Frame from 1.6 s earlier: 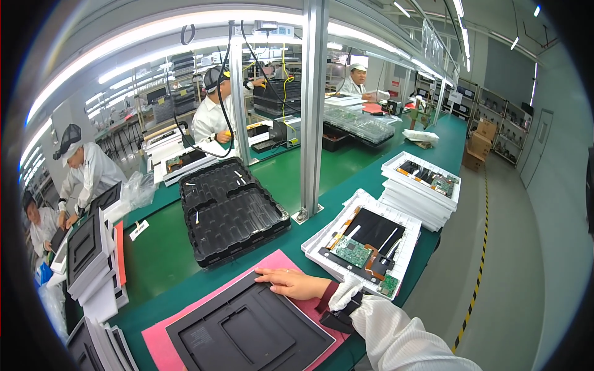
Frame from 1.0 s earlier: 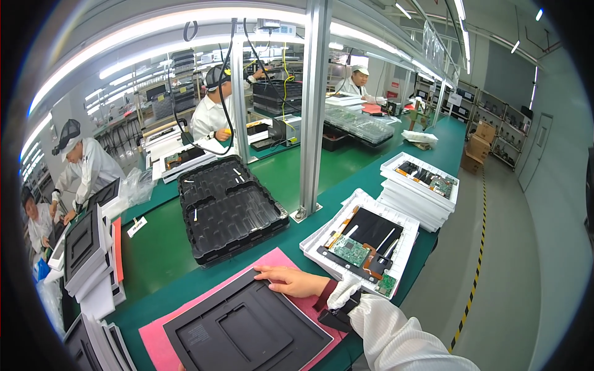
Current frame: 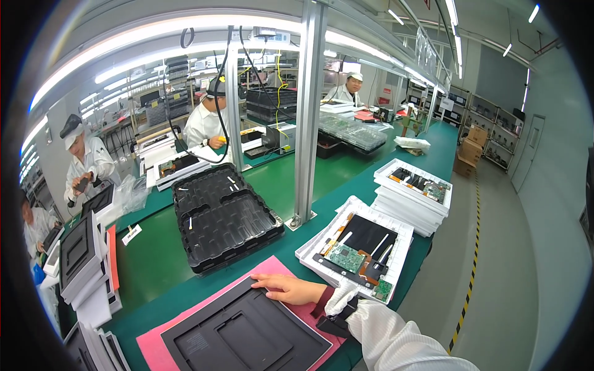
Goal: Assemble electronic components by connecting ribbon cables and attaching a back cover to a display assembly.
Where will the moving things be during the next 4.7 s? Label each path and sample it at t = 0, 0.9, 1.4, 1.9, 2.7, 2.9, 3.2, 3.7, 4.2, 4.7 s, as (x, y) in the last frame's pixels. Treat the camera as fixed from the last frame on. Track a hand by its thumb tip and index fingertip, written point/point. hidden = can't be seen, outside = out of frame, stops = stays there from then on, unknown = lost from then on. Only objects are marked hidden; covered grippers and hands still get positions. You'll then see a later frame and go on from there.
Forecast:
left hand: outside outside outside outside outside outside outside outside outside (158, 370)/outside

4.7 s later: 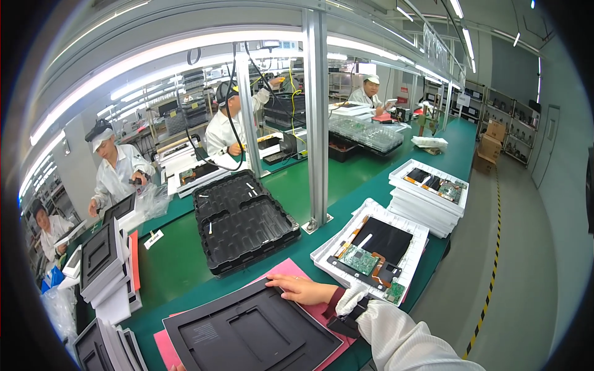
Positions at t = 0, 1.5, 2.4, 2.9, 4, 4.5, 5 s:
black back cover with white rim: (251, 334) (253, 333) (260, 336) (260, 343) (257, 336) (256, 337) (258, 341)
left hand: (172, 363)/(183, 366) (185, 367)/(199, 367) (213, 370)/outside outside outside outside outside
right hand: (283, 297)/(266, 283) (284, 298)/(268, 283) (293, 294)/(278, 281) (292, 296)/(275, 283) (287, 295)/(273, 280) (286, 296)/(274, 281) (292, 291)/(280, 277)

